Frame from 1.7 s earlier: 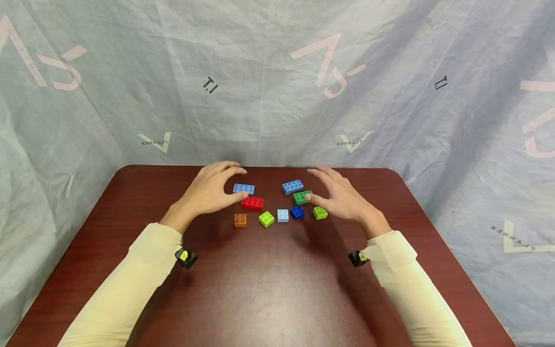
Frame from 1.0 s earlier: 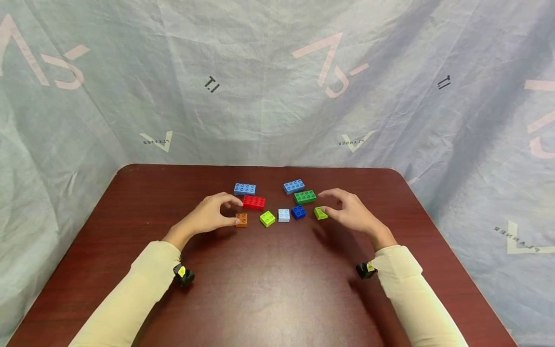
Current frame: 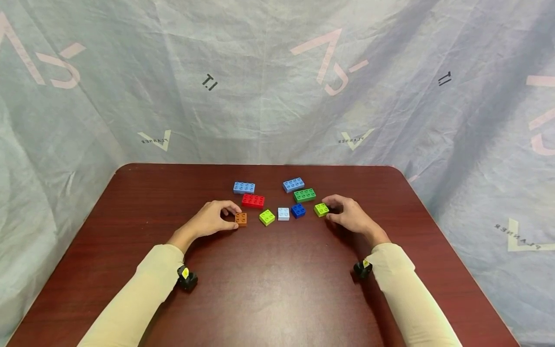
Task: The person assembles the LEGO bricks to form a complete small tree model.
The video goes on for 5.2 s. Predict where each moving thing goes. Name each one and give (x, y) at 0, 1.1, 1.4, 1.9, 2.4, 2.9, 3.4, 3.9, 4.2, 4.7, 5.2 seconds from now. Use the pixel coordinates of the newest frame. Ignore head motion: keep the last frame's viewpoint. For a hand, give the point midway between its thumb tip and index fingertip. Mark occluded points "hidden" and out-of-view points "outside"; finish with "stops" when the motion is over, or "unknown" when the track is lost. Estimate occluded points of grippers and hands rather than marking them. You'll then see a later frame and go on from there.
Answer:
orange square brick: (241, 220) (249, 232) (255, 237) (261, 242) (262, 246) (263, 247) (263, 248) (263, 248) (264, 248) (256, 249) (256, 249)
lime green square brick: (321, 209) (318, 215) (307, 221) (279, 233) (266, 239) (264, 239) (264, 239) (263, 240) (263, 240) (255, 240) (255, 239)
pale blue square brick: (284, 214) (284, 214) (284, 214) (284, 214) (284, 214) (284, 214) (284, 214) (284, 214) (284, 214) (284, 214) (280, 202)
left hand: (243, 220) (250, 232) (256, 238) (262, 242) (264, 245) (265, 245) (264, 243) (263, 243) (264, 244) (255, 242) (255, 242)
right hand: (327, 209) (323, 215) (311, 222) (284, 233) (271, 240) (268, 241) (267, 241) (267, 242) (267, 243) (273, 226) (275, 217)

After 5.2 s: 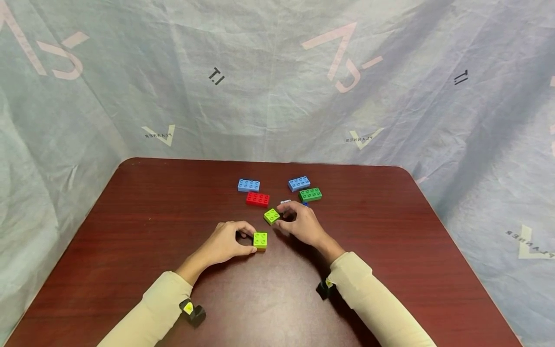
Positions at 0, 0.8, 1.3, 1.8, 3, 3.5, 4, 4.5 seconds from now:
lime green square brick: (271, 216) (270, 215) (270, 215) (268, 221) (263, 234) stops
right hand: (280, 217) (273, 218) (275, 217) (274, 222) (267, 236) stops

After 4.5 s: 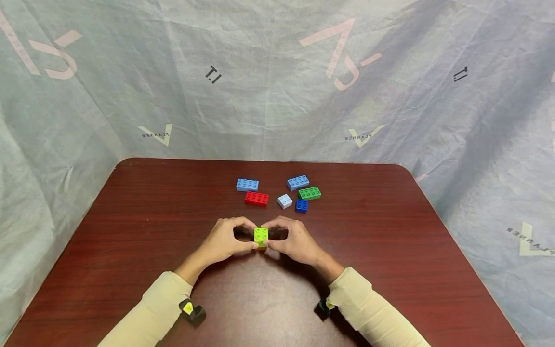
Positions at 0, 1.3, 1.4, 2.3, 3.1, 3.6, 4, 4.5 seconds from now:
long red brick: (256, 199) (256, 199) (256, 199) (258, 198) (245, 203) (247, 226) stops
left hand: (261, 239) (259, 201) (260, 198) (264, 198) (253, 204) (256, 227) (258, 232) (258, 231)

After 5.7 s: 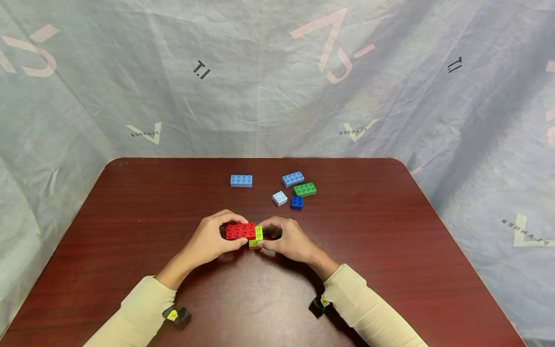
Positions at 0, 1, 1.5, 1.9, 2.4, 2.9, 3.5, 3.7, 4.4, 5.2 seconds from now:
long green brick: (305, 190) (305, 190) (305, 190) (304, 189) (305, 189) (310, 187) (299, 207) (293, 213) (271, 230) (272, 230)
right hand: (260, 238) (289, 208) (311, 184) (309, 186) (309, 189) (315, 187) (303, 206) (296, 212) (274, 230) (266, 233)

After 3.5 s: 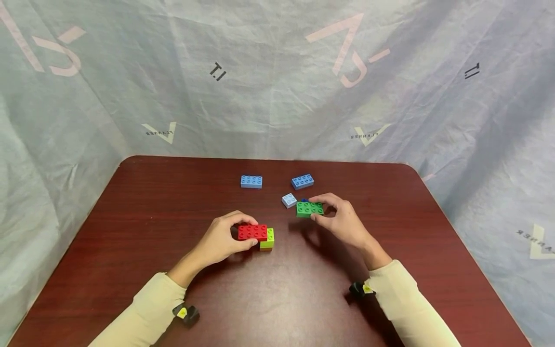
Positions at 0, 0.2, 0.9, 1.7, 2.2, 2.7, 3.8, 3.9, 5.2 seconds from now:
long green brick: (310, 209) (304, 214) (282, 231) stops
right hand: (313, 209) (306, 214) (284, 232) (276, 234) (276, 234) (276, 234) (276, 234) (276, 233) (311, 176)

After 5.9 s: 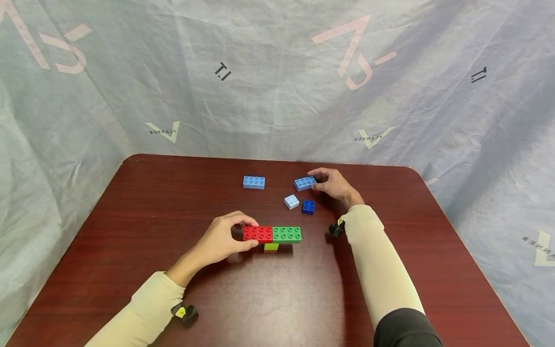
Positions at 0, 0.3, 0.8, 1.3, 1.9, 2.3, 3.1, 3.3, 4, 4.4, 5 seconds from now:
long light blue brick: (305, 183) (304, 182) (307, 182) (300, 190) (285, 210) (275, 225) (268, 230) stops
right hand: (313, 180) (312, 183) (314, 183) (309, 193) (295, 214) (285, 227) (277, 232) stops

